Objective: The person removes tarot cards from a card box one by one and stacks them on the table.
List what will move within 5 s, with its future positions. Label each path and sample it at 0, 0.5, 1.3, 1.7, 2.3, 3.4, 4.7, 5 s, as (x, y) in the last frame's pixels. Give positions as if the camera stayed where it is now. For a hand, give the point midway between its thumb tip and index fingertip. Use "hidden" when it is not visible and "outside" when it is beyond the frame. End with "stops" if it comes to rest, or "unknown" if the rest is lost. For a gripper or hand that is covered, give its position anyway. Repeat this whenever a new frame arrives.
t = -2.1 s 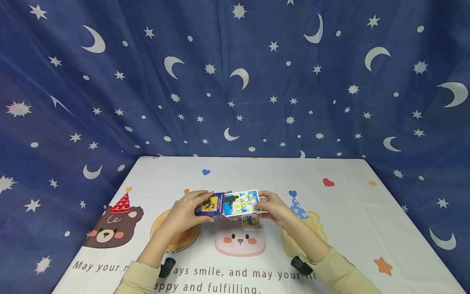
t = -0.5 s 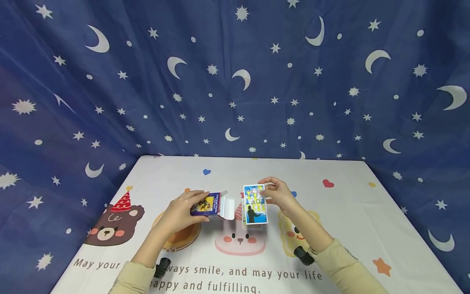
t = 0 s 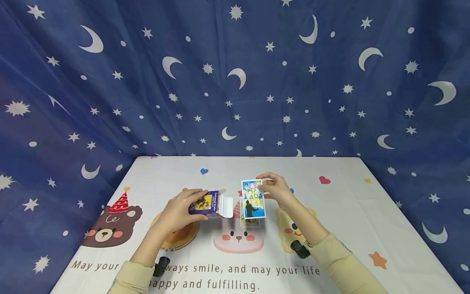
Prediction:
blue tarot card with cups and dark figure: (253, 199) (253, 199) (252, 202) (252, 204) (252, 208) stops
right hand: (256, 183) (256, 184) (256, 187) (256, 189) (256, 193) (256, 197) (256, 200) (258, 200)

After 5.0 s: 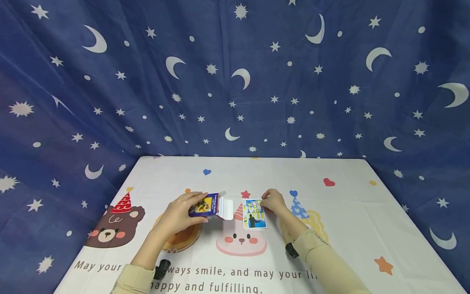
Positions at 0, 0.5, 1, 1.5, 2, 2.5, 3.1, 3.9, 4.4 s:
purple tarot card box: (205, 205) (204, 205) (204, 205) (204, 205) (204, 205) (205, 205) (210, 205) (212, 205) (216, 205)
right hand: (261, 202) (263, 205) (263, 205) (263, 205) (262, 204) (260, 202) (257, 194) (240, 204) (234, 206)

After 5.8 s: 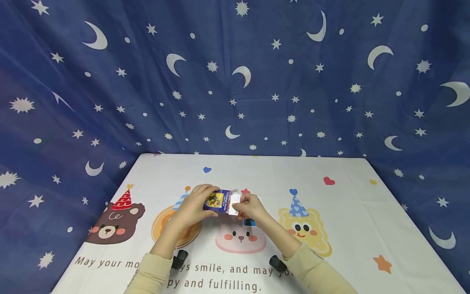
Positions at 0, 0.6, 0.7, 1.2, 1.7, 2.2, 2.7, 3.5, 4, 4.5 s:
purple tarot card box: (217, 200) (215, 199) (215, 198) (215, 198) (214, 198) (211, 200) (210, 200) (208, 200) stops
tarot card with yellow-robed throned figure: (234, 203) (235, 201) (237, 201) (245, 200) (255, 208) (261, 211) (261, 209) (256, 210) stops
left hand: (218, 201) (217, 200) (217, 200) (217, 199) (215, 199) (213, 200) (212, 201) (209, 200) stops
right hand: (235, 205) (240, 203) (243, 203) (255, 201) (264, 201) (265, 201) (265, 198) (263, 197) stops

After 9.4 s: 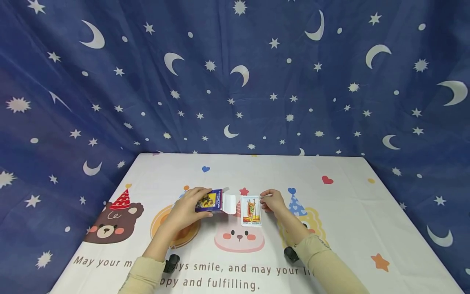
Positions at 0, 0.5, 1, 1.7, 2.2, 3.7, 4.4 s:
purple tarot card box: (209, 200) (209, 201) (215, 202) (218, 204) (219, 203) (214, 202) (210, 206)
tarot card with red-robed figure: hidden hidden hidden hidden hidden (234, 205) (244, 210)
right hand: (260, 198) (259, 196) (248, 196) (235, 203) (233, 203) (241, 203) (255, 203)

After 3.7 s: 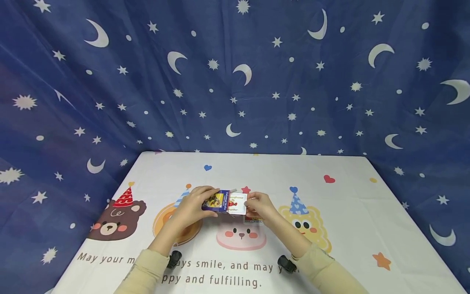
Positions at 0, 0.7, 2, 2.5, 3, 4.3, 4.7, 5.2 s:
purple tarot card box: (216, 200) (212, 204) (204, 200) (204, 201) (205, 203) stops
tarot card with red-robed figure: (236, 203) (246, 209) (262, 207) (264, 206) (258, 203) (254, 207) stops
left hand: (218, 202) (214, 205) (205, 200) (204, 201) (206, 204) stops
right hand: (244, 202) (257, 201) (267, 199) (269, 197) (264, 195) (260, 197) stops

